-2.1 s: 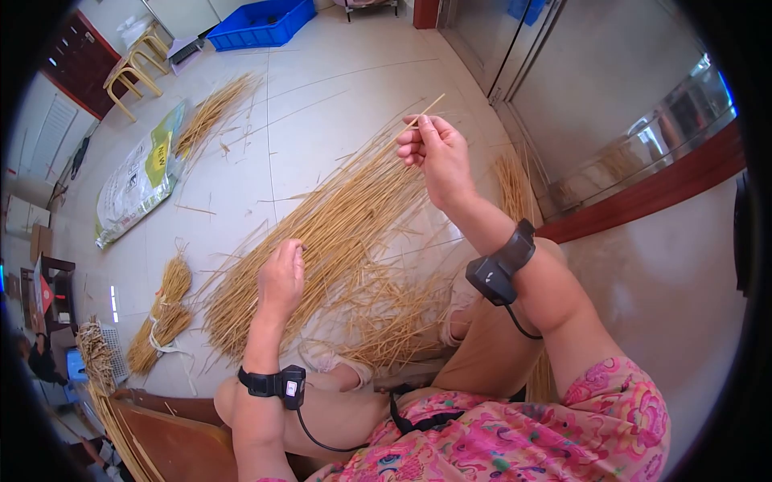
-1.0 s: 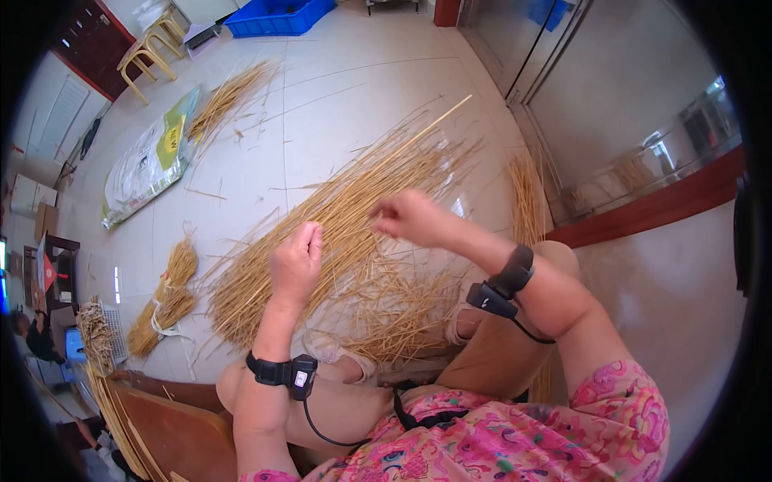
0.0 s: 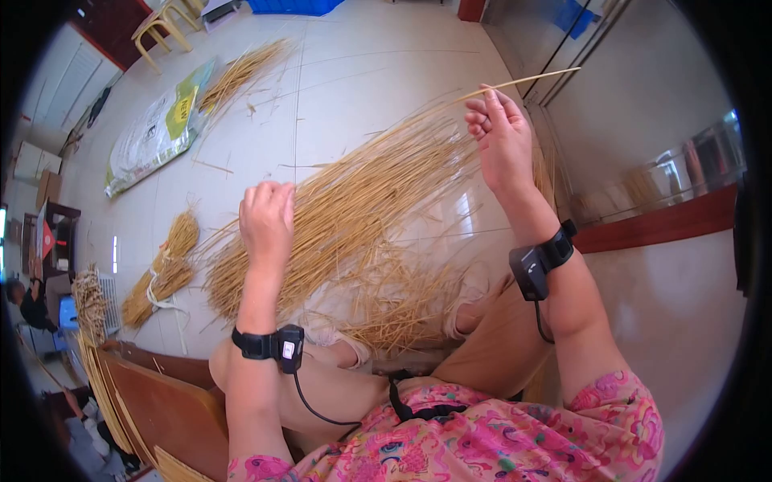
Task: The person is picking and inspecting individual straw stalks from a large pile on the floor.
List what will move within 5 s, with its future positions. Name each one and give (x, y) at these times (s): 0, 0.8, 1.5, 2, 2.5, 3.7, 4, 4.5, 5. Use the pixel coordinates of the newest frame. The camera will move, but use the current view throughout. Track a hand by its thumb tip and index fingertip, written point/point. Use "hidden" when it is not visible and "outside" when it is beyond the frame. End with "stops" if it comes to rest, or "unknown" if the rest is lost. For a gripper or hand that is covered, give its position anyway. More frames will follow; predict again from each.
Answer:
long straw stalk: (428, 112) (249, 133) (560, 107) hidden hidden hidden hidden hidden hidden
long straw stalk: hidden hidden hidden hidden hidden hidden (279, 232) (250, 225) (174, 205)
left hand: (290, 192)/(289, 185) (258, 144)/(264, 127) (327, 240)/(325, 229) (325, 248)/(322, 240) (337, 273)/(337, 271) (289, 251)/(291, 249) (276, 242)/(277, 242) (254, 227)/(254, 221) (174, 216)/(172, 213)
right hand: (485, 94)/(473, 93) (333, 229)/(330, 221) (587, 224)/(590, 228) (553, 358)/(557, 351) (566, 201)/(551, 201) (382, 224)/(384, 217) (378, 218)/(384, 213) (398, 212)/(402, 211) (403, 205)/(406, 204)

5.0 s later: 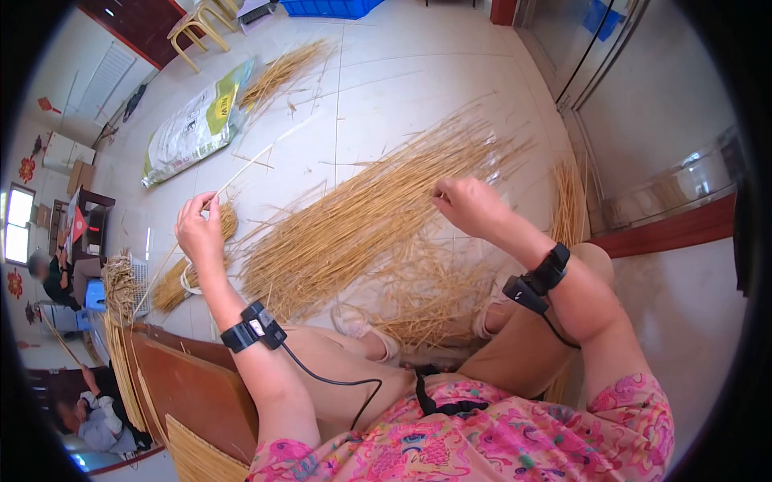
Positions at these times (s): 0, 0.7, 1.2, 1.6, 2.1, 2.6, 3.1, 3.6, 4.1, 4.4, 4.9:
long straw stalk: (221, 190) (461, 90) (502, 106) (475, 130) (476, 131) (494, 118) (518, 99) (486, 101) (495, 128) (499, 129) (504, 133)
left hand: (220, 201)/(218, 198) (348, 191)/(350, 185) (380, 203)/(388, 196) (397, 217)/(400, 220) (403, 221)/(404, 225) (353, 201)/(360, 205) (399, 253)/(396, 250) (392, 223)/(391, 216) (397, 208)/(397, 199) (397, 203)/(401, 203) (387, 186)/(391, 191)
right hand: (439, 199)/(443, 198) (427, 174)/(419, 169) (487, 106)/(481, 116) (459, 139)/(456, 151) (465, 134)/(460, 150) (479, 123)/(469, 137) (498, 115)/(490, 129) (433, 160)/(429, 173) (433, 167)/(419, 175) (423, 179)/(417, 182) (415, 195)/(415, 196)

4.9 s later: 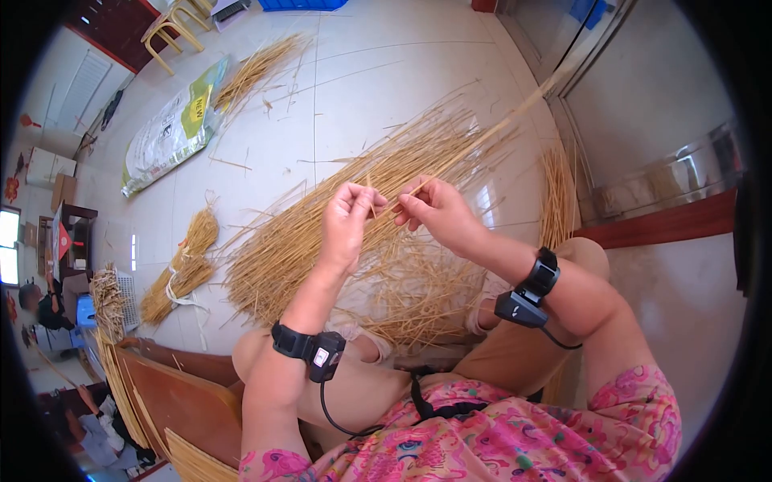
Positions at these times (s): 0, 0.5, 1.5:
long straw stalk: (497, 128) (553, 107) (539, 123)
left hand: (370, 189)/(375, 194) (304, 189)/(308, 196) (351, 204)/(351, 183)
right hand: (401, 198)/(401, 199) (441, 150)/(440, 156) (435, 152)/(426, 160)

